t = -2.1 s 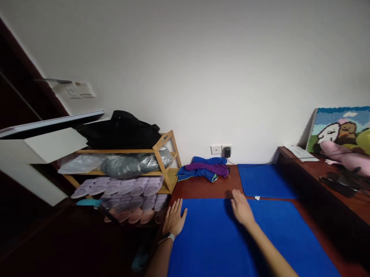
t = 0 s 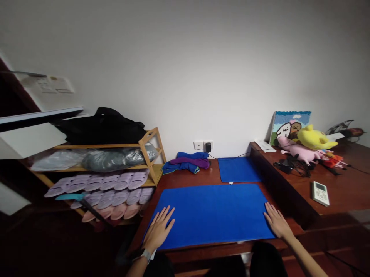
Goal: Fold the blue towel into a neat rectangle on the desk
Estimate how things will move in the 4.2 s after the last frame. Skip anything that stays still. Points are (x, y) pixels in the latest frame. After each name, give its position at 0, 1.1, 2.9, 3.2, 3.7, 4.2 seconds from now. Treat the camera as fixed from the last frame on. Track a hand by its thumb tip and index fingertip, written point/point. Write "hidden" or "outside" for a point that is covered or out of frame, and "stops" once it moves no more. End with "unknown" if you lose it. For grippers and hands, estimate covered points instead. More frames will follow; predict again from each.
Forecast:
blue towel with white tag: (214, 212) (214, 212) (205, 213) (182, 219) (173, 219) (175, 214)
left hand: (173, 220)/(174, 208) (172, 221)/(174, 209) (228, 232)/(224, 218) (157, 233)/(158, 232) unknown
right hand: (264, 214)/(264, 204) (234, 197)/(236, 190) (234, 175)/(231, 174) (177, 179)/(175, 180) (164, 196)/(159, 196) (171, 187)/(165, 188)

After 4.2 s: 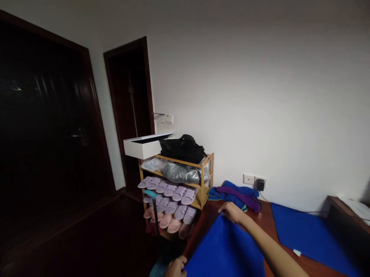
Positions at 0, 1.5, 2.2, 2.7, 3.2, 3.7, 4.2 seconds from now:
blue towel with white tag: (230, 252) outside outside (263, 269) stops
left hand: (178, 268)/(188, 262) outside outside outside outside (239, 274)/(237, 253) (229, 272)/(227, 251)
right hand: (224, 215)/(218, 214) outside (248, 266)/(238, 255) outside outside outside (285, 272)/(288, 259)

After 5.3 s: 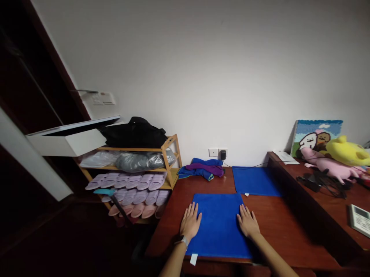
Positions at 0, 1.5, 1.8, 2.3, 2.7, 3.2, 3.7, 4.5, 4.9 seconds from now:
left hand: (200, 213)/(197, 204) (200, 198)/(196, 191) (201, 196)/(199, 188) (226, 202)/(224, 193) (201, 197)/(198, 190) (232, 205)/(231, 196) (205, 207)/(202, 198) (204, 208)/(202, 198) (233, 209)/(231, 199)
right hand: (238, 213)/(240, 205) (235, 203)/(238, 195) stops

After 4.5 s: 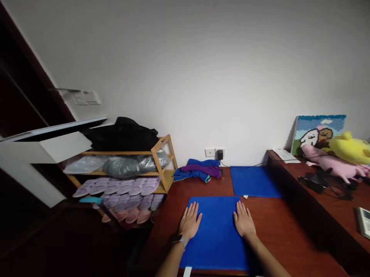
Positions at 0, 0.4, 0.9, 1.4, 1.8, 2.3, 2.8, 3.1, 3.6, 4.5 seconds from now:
left hand: (200, 213)/(198, 202) (232, 215)/(230, 203) (198, 208)/(193, 199) (199, 207)/(193, 199) (218, 205)/(216, 194) (208, 202)/(205, 194) (216, 207)/(214, 197) (217, 214)/(214, 203) (195, 218)/(190, 207) (224, 227)/(221, 213)
right hand: (234, 212)/(238, 203) (235, 214)/(238, 204) (234, 212)/(237, 203) (232, 205)/(236, 197) (233, 205)/(236, 197) (233, 205)/(236, 197) (233, 206)/(236, 197) (233, 206)/(236, 198) (235, 209)/(237, 200) (235, 224)/(238, 212)

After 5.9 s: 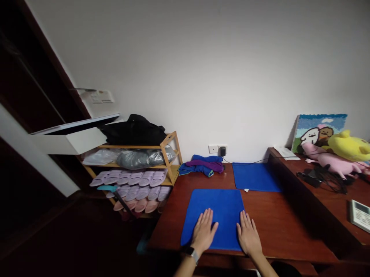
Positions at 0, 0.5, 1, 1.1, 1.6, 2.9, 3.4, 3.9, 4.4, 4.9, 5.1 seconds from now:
left hand: (215, 225)/(212, 210) (196, 225)/(193, 211) (238, 233)/(236, 215) (241, 234)/(238, 216) (192, 226)/(189, 212) (197, 207)/(192, 198) (197, 207)/(191, 198) (223, 201)/(222, 191) (202, 196)/(200, 188) (200, 192)/(196, 186) (223, 197)/(222, 189)
right hand: (237, 225)/(241, 213) (238, 233)/(241, 220) (239, 239)/(239, 225) (239, 239)/(239, 226) (238, 235)/(241, 223) (235, 214)/(238, 205) (232, 196)/(235, 189) stops

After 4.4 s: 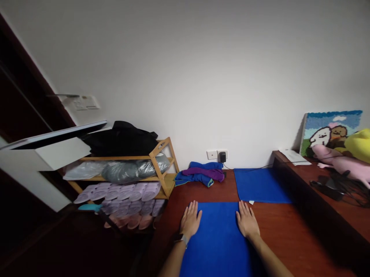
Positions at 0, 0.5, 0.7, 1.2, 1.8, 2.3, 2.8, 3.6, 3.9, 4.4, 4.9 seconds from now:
left hand: (202, 211)/(199, 201) (199, 206)/(195, 198) (226, 213)/(224, 202) (195, 215)/(190, 205) (195, 215)/(189, 206) (238, 230)/(236, 215) (197, 234)/(192, 219) (227, 240)/(225, 221) (226, 244)/(223, 225) (194, 243)/(189, 227) (211, 244)/(208, 225)
right hand: (237, 212)/(240, 202) (237, 211)/(240, 202) (238, 212)/(240, 202) (237, 211)/(240, 202) (238, 220)/(241, 209) (239, 222)/(241, 210) (239, 221)/(242, 210) (241, 242)/(244, 226) (241, 243)/(244, 227) (243, 248)/(246, 231) (244, 258)/(247, 240)

